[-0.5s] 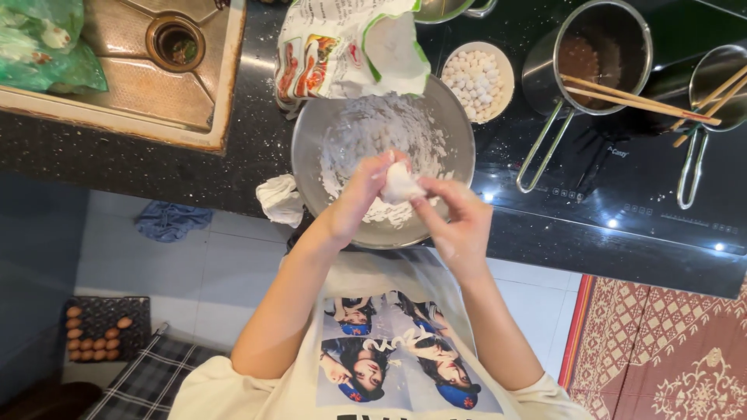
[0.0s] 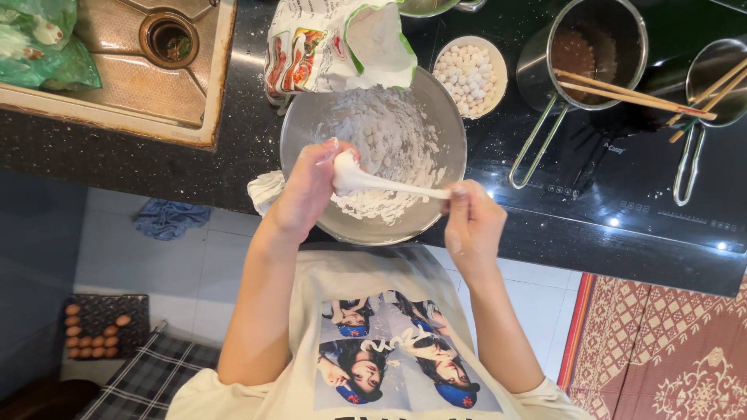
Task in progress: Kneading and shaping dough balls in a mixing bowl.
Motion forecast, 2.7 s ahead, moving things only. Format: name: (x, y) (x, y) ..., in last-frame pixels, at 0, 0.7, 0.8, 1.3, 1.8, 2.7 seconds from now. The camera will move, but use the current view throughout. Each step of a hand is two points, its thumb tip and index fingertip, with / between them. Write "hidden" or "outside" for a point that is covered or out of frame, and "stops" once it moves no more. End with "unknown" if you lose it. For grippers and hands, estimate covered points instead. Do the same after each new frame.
large white dough lump: (349, 174) (408, 217) (406, 200) (389, 204) (389, 195) (404, 152)
small white dough piece: hidden hidden hidden hidden (417, 201) (380, 196)
left hand: (329, 144)/(355, 159) (407, 183)/(426, 211) (398, 183)/(418, 193) (392, 176)/(406, 197) (388, 192)/(403, 188) (351, 129)/(406, 131)
right hand: (457, 184)/(447, 198) (438, 194)/(444, 186) (438, 200)/(446, 194) (452, 208)/(463, 200) (418, 204)/(420, 199) (378, 225)/(382, 192)

